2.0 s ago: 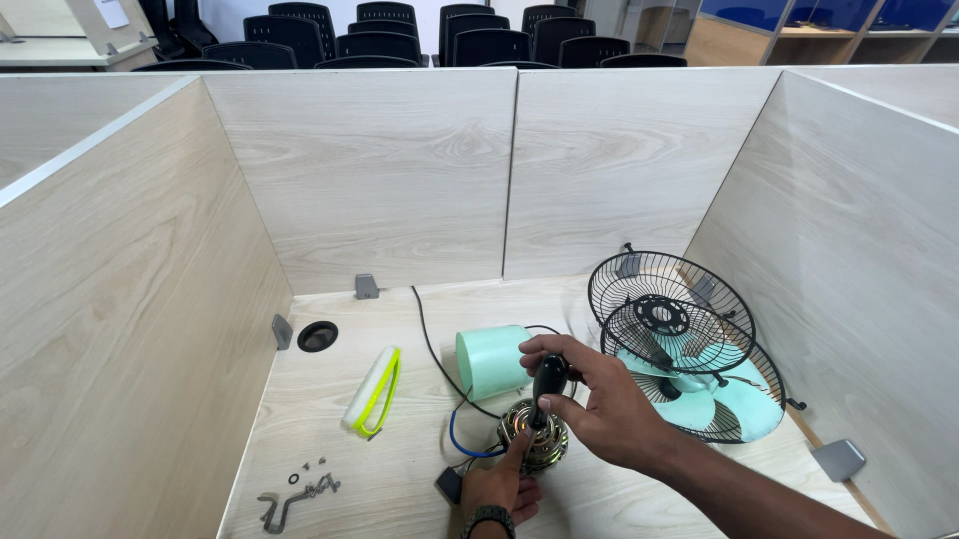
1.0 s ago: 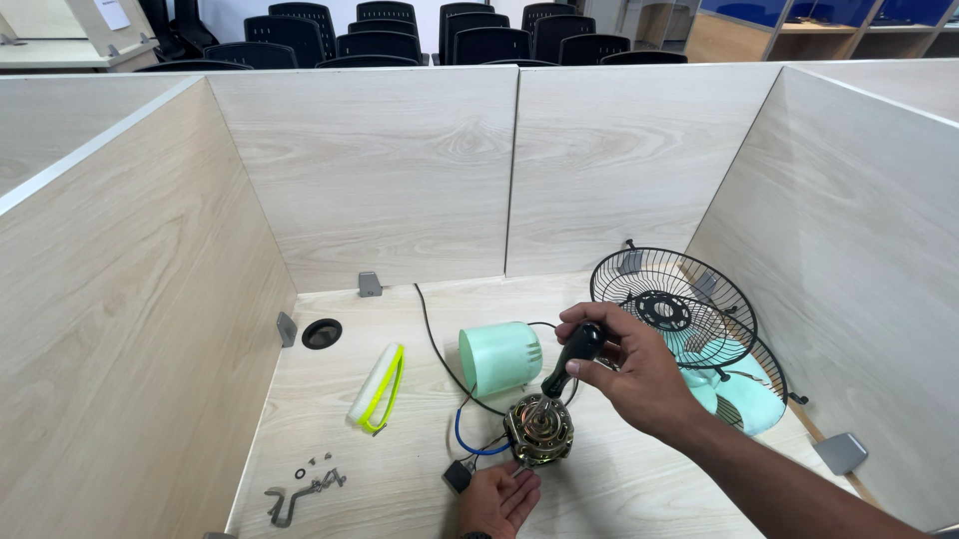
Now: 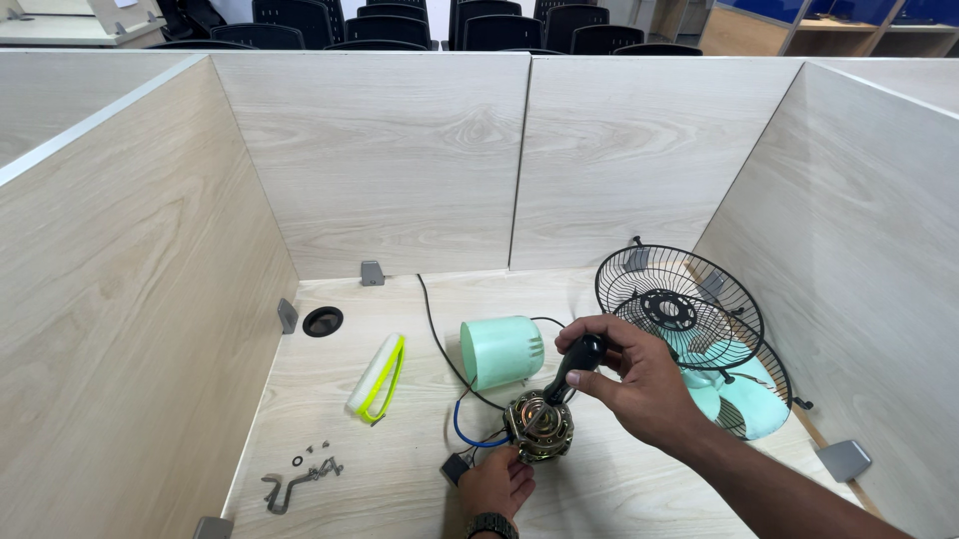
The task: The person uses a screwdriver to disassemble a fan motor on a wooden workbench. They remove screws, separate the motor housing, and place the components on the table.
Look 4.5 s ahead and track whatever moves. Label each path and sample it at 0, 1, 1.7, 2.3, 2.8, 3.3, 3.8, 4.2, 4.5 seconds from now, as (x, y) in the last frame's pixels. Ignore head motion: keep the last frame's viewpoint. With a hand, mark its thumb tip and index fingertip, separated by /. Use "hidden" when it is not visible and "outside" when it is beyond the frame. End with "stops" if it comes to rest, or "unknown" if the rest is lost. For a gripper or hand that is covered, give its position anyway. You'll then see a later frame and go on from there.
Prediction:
black-handled screwdriver: (565, 380) (581, 380) (587, 381) (592, 387) (583, 392) (544, 411) (605, 397) (636, 412) (665, 410)
metal motor front housing: (539, 422) (539, 419) (547, 409) (548, 411) (548, 411) (548, 411) (548, 411) (556, 409) (558, 405)
black wired capacitor: (454, 469) (454, 469) (473, 447) stops
long metal screw: (522, 456) (520, 444) (530, 439) (502, 461) (495, 476) (412, 494) (321, 513) stops
left hand: (511, 448)/(520, 450) (526, 451)/(514, 444) (542, 442)/(539, 443) (510, 467)/(497, 456) (501, 477)/(492, 480) (346, 480)/(331, 485) (483, 441)/(461, 436) (569, 455)/(551, 374) (562, 441)/(552, 379)
right hand: (569, 383)/(564, 342) (586, 370)/(587, 332) (590, 374)/(588, 339) (589, 383)/(587, 350) (581, 393)/(577, 357) (545, 410)/(538, 372) (609, 389)/(606, 353) (641, 402)/(644, 367) (664, 412)/(689, 395)

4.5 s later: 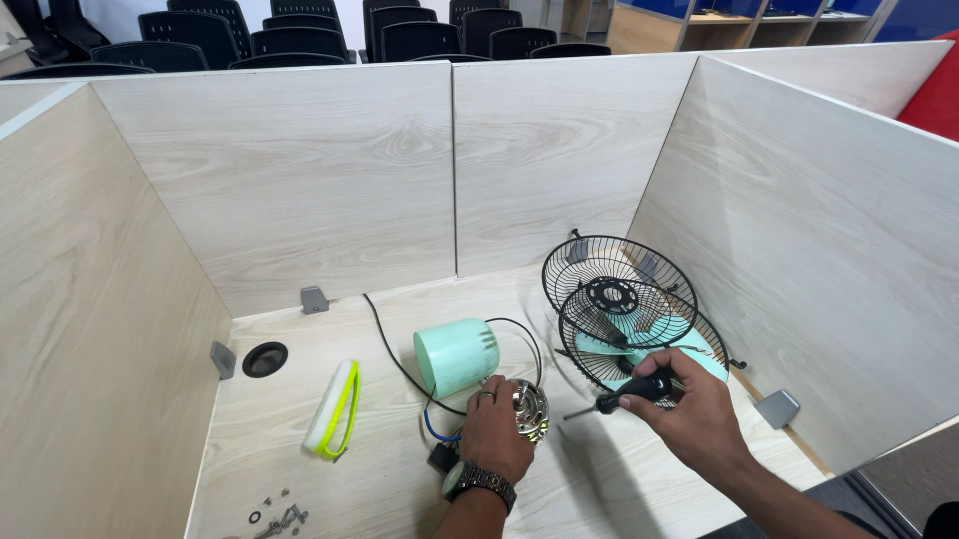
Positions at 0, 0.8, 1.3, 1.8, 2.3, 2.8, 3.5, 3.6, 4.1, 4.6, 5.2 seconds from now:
black-handled screwdriver: (622, 397) (589, 409) (567, 409) (565, 414) (568, 421) (562, 429) stops
metal motor front housing: (521, 409) (526, 412) (528, 414) (530, 415) (536, 431) (541, 453) (547, 462) (548, 464) (542, 449) (539, 438) (527, 436)
left hand: (530, 444)/(512, 383) (528, 440)/(515, 391) (530, 441)/(514, 394) (540, 433)/(514, 393) (549, 467)/(516, 411) (551, 480)/(522, 433) (542, 513)/(528, 430) (542, 513)/(527, 432) (544, 485)/(505, 424) (549, 471)/(504, 415) (509, 480)/(480, 411)
right hand: (621, 399)/(641, 379) (596, 430)/(615, 413) (577, 447)/(586, 426) (579, 450)/(582, 430) (569, 463)/(560, 414) (562, 494)/(544, 425) (570, 503)/(550, 426) (572, 507)/(551, 431) (563, 486)/(546, 419) (560, 473)/(541, 418) (535, 482)/(510, 393)

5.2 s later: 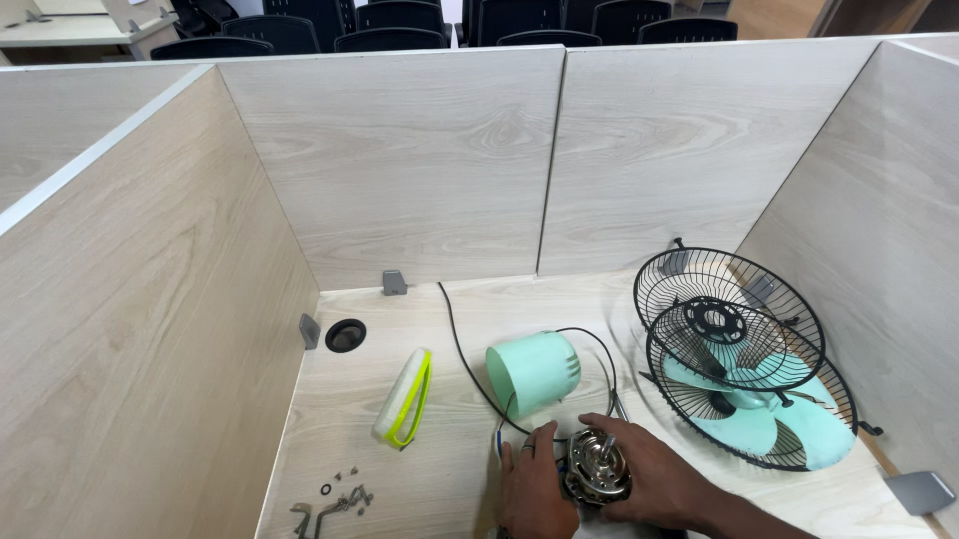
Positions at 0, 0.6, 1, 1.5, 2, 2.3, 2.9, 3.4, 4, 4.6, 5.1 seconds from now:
metal motor front housing: (598, 464) (574, 455) (569, 439) (566, 406) (489, 500) (471, 536) (442, 499) (440, 496) (430, 505) stops
metal motor rear housing: hidden (563, 473) (569, 475) (569, 485) (568, 483) (567, 481) (567, 481) (562, 478) (564, 477) (552, 469) (542, 468)
motor stator with copper windings: (590, 479) (572, 466) (576, 463) (578, 472) (576, 468) (576, 466) (576, 466) (577, 462) (579, 460) (573, 454) (559, 453)
steel rotor with shaft: hidden hidden hidden hidden hidden (578, 464) (578, 464) (582, 457) (586, 451) (586, 440) (574, 443)
black wired capacitor: (505, 502) (505, 502) (504, 466) (490, 453) (493, 451) (495, 450) (495, 450) (495, 450) (495, 450) (501, 434) (498, 429)
left hand: (571, 504)/(547, 425) (577, 482)/(550, 476) (576, 472)/(551, 452) (558, 445)/(561, 454) (452, 464)/(492, 484) (463, 534)/(470, 530) (440, 512)/(439, 527) (468, 489)/(467, 520) (565, 458)/(559, 477) (553, 456)/(539, 460) (537, 445)/(553, 457)
right hand: (602, 517)/(583, 414) (571, 495)/(576, 424) (579, 485)/(582, 402) (564, 440)/(581, 358) (528, 466)/(511, 455) (503, 517)/(492, 489) (595, 503)/(604, 502) (568, 507)/(576, 425) (569, 479)/(570, 426) (567, 455)/(584, 446) (562, 446)/(567, 420)

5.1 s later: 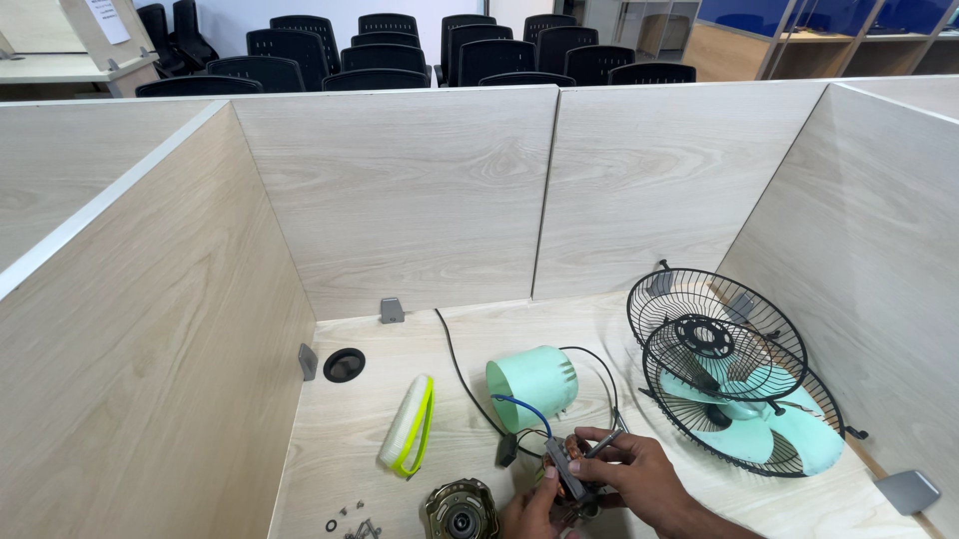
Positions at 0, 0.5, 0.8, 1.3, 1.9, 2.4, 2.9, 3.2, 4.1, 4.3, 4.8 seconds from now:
metal motor rear housing: (551, 488) (539, 486) (524, 481) stops
motor stator with copper windings: (571, 470) (591, 467) (593, 475) (597, 483) (619, 486) (618, 482) (625, 482) (621, 469) (618, 436) (625, 402) (635, 396)
steel rotor with shaft: (584, 460) (602, 464) (602, 472) (586, 487) (617, 490) (613, 489) (586, 464) (575, 472) (471, 418) (469, 412) (476, 413)
mint green motor cover: (530, 388) (530, 388) (530, 388) (530, 388) (547, 387) (545, 390) (551, 390) (550, 384) (553, 368) (560, 345) (560, 339)
black wired capacitor: (506, 449) (520, 447) (521, 440) (528, 445) (528, 447) (551, 441) (557, 434) (560, 430) (579, 403) (585, 388) (579, 375)
left hand: (544, 465)/(559, 477) (525, 501)/(519, 494) (529, 506)/(513, 481) (577, 509)/(517, 466) (638, 525)/(598, 471) (598, 489)/(590, 474) (553, 447)/(546, 469) (544, 464)/(546, 469) (451, 420)/(448, 426) (448, 418)/(441, 426) (471, 418)/(450, 415)
right hand: (575, 461)/(576, 437) (603, 456)/(595, 447) (607, 462)/(595, 455) (622, 466)/(608, 468) (646, 480)/(600, 493) (647, 462)/(611, 479) (644, 470)/(619, 471) (644, 458)/(615, 461) (633, 426)/(617, 427) (644, 388)/(633, 395) (665, 379)/(643, 390)

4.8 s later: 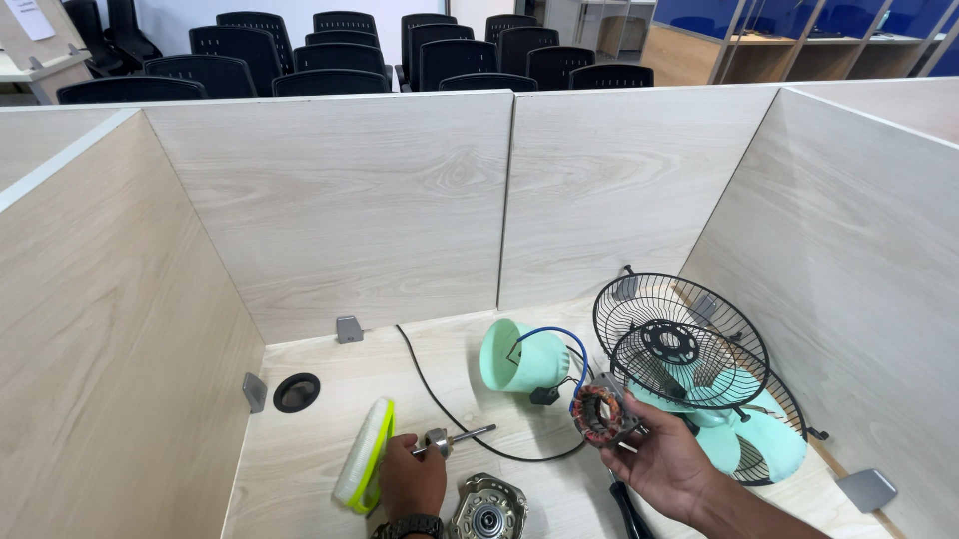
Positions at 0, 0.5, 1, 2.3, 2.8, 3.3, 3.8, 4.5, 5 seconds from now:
motor stator with copper windings: (602, 413) (585, 457) (555, 457) (550, 452) (546, 453) (545, 454) (539, 452) (531, 422) (530, 415)
mint green motor cover: (523, 358) (511, 377) (505, 360) (498, 341) stops
black wired capacitor: (544, 395) (535, 420) (511, 401) (491, 386) stops
left hand: (434, 443)/(413, 442) (452, 482)/(414, 448) (424, 538)/(373, 465) outside/(405, 508) outside/(421, 508) outside/(429, 490) outside/(445, 488) (461, 499)/(455, 473) (470, 496)/(462, 472)
right hand: (631, 395)/(610, 406) (576, 491)/(583, 466) (545, 493)/(562, 452) (537, 476)/(556, 437) (565, 508)/(561, 446) (569, 514)/(560, 454) (557, 489)/(556, 456) (544, 455)/(548, 435) (547, 451)/(541, 419)

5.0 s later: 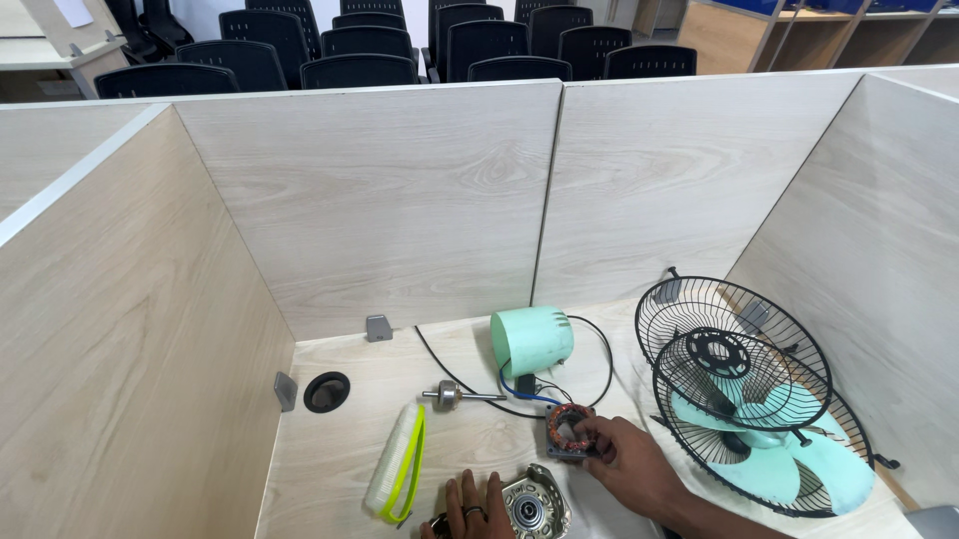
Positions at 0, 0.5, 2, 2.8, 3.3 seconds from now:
black-handled screwdriver: hidden hidden (650, 489) (647, 501) (646, 514)
metal motor rear housing: (532, 508) (532, 508) (530, 484) (525, 488) outside
left hand: (501, 506)/(492, 479) (523, 501)/(517, 481) (540, 536)/(521, 477) outside/(529, 523) (620, 536)/(637, 481)
right hand: (585, 467)/(578, 432) (600, 493)/(583, 438) (653, 520)/(639, 483) outside/(642, 500) (682, 537)/(673, 487)

